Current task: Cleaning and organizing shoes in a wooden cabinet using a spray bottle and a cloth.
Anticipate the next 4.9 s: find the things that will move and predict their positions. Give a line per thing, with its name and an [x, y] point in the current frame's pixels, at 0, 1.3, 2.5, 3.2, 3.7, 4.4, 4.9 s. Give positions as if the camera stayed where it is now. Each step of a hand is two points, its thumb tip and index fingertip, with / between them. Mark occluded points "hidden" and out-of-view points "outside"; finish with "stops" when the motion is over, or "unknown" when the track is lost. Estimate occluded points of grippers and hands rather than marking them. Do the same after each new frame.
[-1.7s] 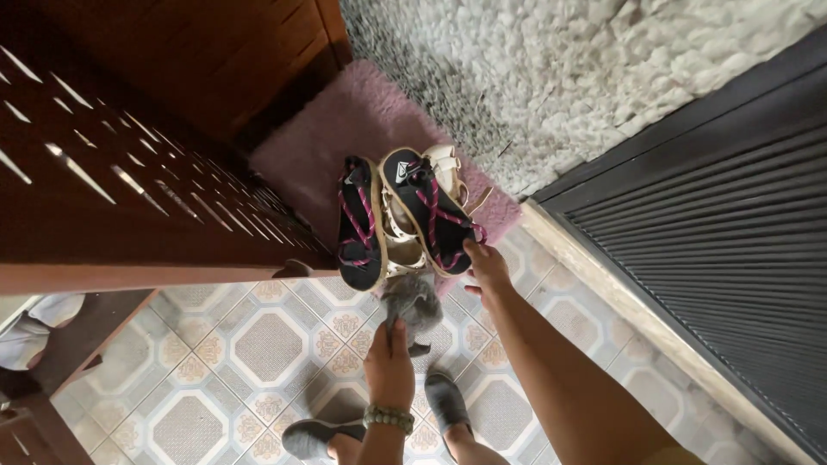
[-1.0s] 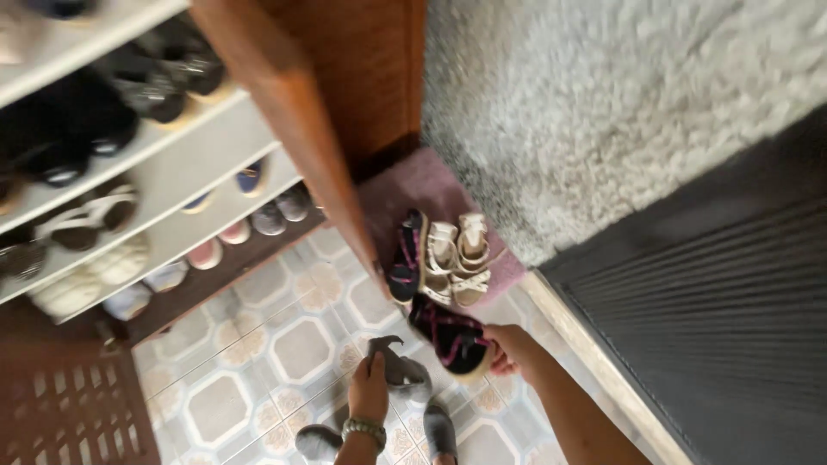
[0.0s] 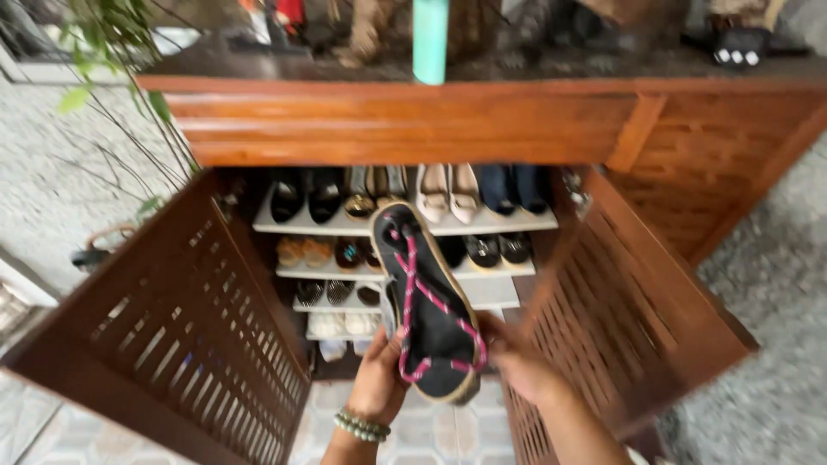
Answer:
black sandal with pink rope straps: [428, 302] [354, 260] [372, 260] [353, 246] [346, 250] [357, 248] [368, 253]
gray cleaning cloth: [393, 316] [376, 248] [346, 205] [356, 208] [431, 228] [396, 127] [347, 152]
left hand: [399, 329]/[409, 314] [299, 232]/[361, 216] [314, 217]/[359, 206] [309, 213]/[355, 204] [296, 218]/[341, 220] [304, 211]/[350, 211] [318, 208]/[363, 205]
right hand: [476, 346]/[463, 321] [406, 273]/[378, 287] [388, 228]/[373, 240] [365, 245]/[343, 210] [434, 194]/[428, 193] [414, 114]/[409, 84] [376, 157]/[340, 153]

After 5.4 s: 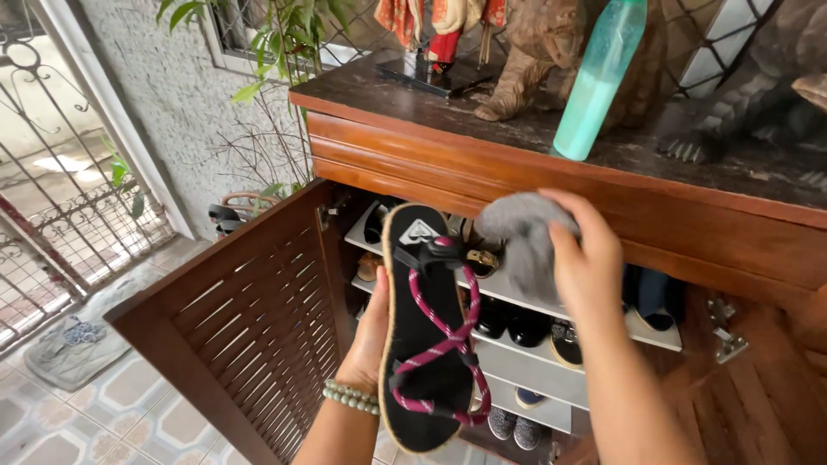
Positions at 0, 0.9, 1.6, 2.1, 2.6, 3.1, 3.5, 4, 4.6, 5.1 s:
black sandal with pink rope straps: [429, 325] [441, 320] [402, 291] [381, 285] [375, 287] [339, 279] [326, 281] [327, 279] [336, 272] [349, 291]
gray cleaning cloth: [527, 239] [476, 220] [508, 303] [445, 341] [444, 341] [439, 391] [412, 374] [455, 388] [400, 317] [411, 342]
left hand: [383, 267]/[436, 268] [392, 256]/[444, 260] [348, 249]/[396, 236] [329, 253]/[374, 230] [321, 257]/[367, 233] [293, 272]/[331, 238] [284, 271]/[305, 240] [289, 269]/[300, 249] [312, 265]/[323, 249] [296, 269]/[339, 242]
right hand: [551, 225]/[542, 194] [486, 275]/[448, 252] [515, 293]/[493, 275] [441, 342]/[430, 326] [450, 344]/[434, 333] [428, 355]/[397, 329] [416, 367]/[412, 337] [451, 380]/[426, 360] [419, 326]/[404, 303] [409, 364]/[398, 338]

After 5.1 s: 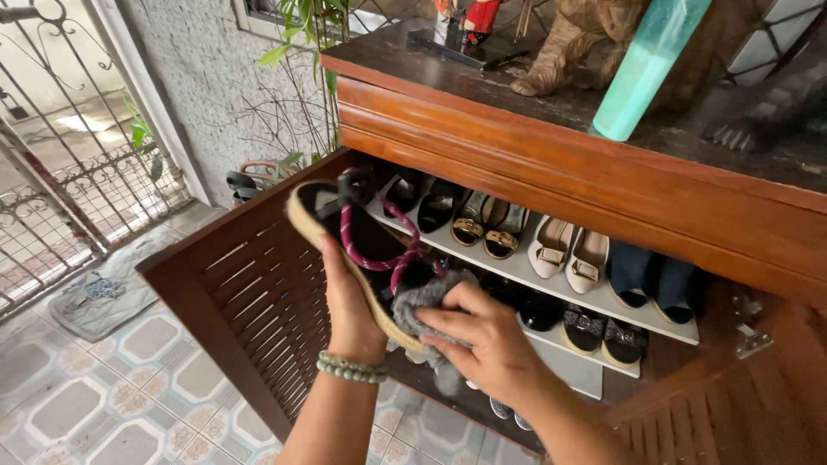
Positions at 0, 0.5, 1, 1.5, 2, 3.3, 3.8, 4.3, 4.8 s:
black sandal with pink rope straps: [370, 264] [375, 265] [391, 259] [404, 268] [414, 276] [434, 292] [419, 274] [430, 283] [442, 285]
gray cleaning cloth: [433, 319] [457, 335] [457, 328] [478, 319] [479, 302] [453, 283] [482, 320] [464, 225] [487, 185]
left hand: [318, 238]/[361, 214] [329, 240]/[372, 217] [380, 258]/[397, 246] [385, 266]/[396, 238] [398, 275]/[410, 244] [431, 292]/[412, 231] [420, 288]/[393, 218] [436, 304]/[415, 235] [444, 299]/[432, 237]
right hand: [429, 341]/[420, 314] [430, 326]/[452, 294] [433, 308]/[458, 294] [473, 303]/[475, 289] [475, 274]/[475, 258] [460, 318]/[434, 287] [501, 317]/[464, 313] [484, 249]/[448, 235] [520, 222]/[480, 187]

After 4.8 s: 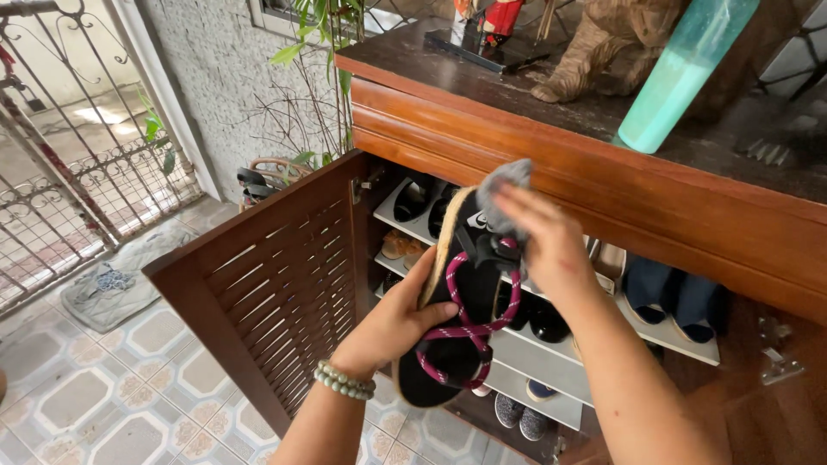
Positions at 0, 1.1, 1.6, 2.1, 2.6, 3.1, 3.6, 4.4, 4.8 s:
black sandal with pink rope straps: [454, 297] [447, 297] [448, 325] [441, 306] [441, 309] [437, 306] [442, 311] [434, 293] [428, 287]
gray cleaning cloth: [503, 196] [490, 263] [484, 294] [524, 291] [496, 304] [479, 313] [489, 323] [470, 299] [476, 304]
left hand: [456, 312]/[445, 247] [447, 307]/[430, 248] [457, 309]/[442, 240] [451, 293]/[447, 266] [450, 292]/[446, 265] [440, 292]/[433, 266] [444, 294]/[436, 273] [432, 272]/[420, 254] [426, 270]/[415, 253]
right hand: [536, 234]/[496, 198] [485, 256]/[484, 229] [486, 266]/[477, 248] [543, 269]/[553, 241] [507, 293]/[507, 279] [484, 288]/[487, 243] [485, 289]/[486, 257] [477, 257]/[504, 252] [476, 264]/[506, 257]

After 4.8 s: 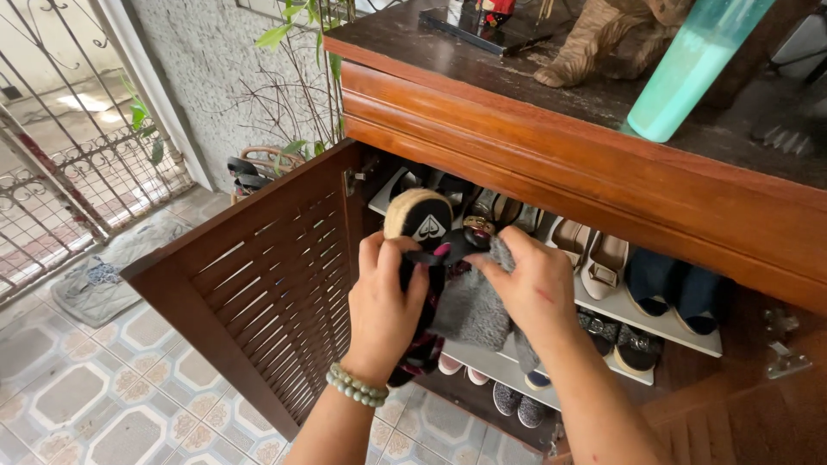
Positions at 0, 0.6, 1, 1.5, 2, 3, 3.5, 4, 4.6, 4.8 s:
black sandal with pink rope straps: [425, 284] [430, 252] [427, 254] [437, 267] [452, 321] [434, 319] [425, 313] [368, 258] [365, 260] [370, 242]
gray cleaning cloth: [476, 300] [466, 271] [454, 264] [476, 285] [515, 258] [479, 288] [513, 267] [500, 298] [499, 294] [412, 300]
left hand: [423, 266]/[411, 248] [429, 244]/[427, 217] [429, 249]/[435, 202] [428, 279]/[453, 225] [433, 263]/[425, 218] [431, 263]/[421, 215] [409, 255]/[402, 216] [329, 235]/[288, 223] [345, 237]/[357, 216] [365, 240]/[353, 215]
right hand: [475, 258]/[506, 250] [474, 212]/[476, 200] [435, 231]/[464, 195] [493, 224]/[502, 216] [525, 227]/[540, 210] [429, 260]/[465, 219] [542, 216]/[537, 207] [520, 259]/[513, 244] [487, 278]/[512, 263] [417, 313]/[409, 273]

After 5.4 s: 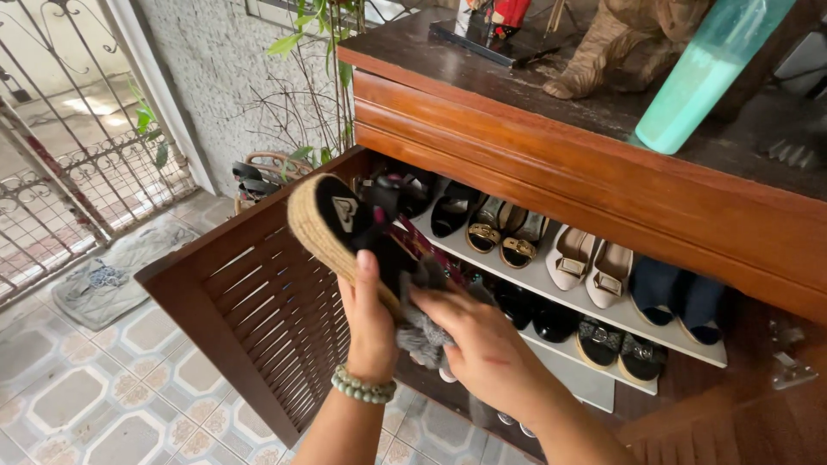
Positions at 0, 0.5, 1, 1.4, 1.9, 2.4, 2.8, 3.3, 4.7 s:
black sandal with pink rope straps: [376, 253] [368, 244] [340, 250] [366, 265] [375, 267] [383, 275] [390, 282] [361, 262] [362, 281]
gray cleaning cloth: [429, 318] [423, 319] [455, 299] [471, 348] [452, 314] [464, 332] [470, 358] [455, 350] [493, 399]
left hand: [368, 251]/[369, 244] [356, 251]/[359, 218] [278, 237]/[319, 201] [303, 243]/[348, 217] [320, 237]/[370, 219] [334, 228]/[389, 224] [352, 234]/[403, 236] [306, 220]/[352, 198] [312, 264]/[345, 238]
right hand: [451, 340]/[412, 290] [443, 327]/[412, 286] [465, 330]/[456, 298] [455, 316]/[422, 276] [430, 291]/[436, 281] [450, 301]/[443, 287] [455, 325]/[436, 308] [456, 339]/[437, 320] [475, 348]/[466, 334]

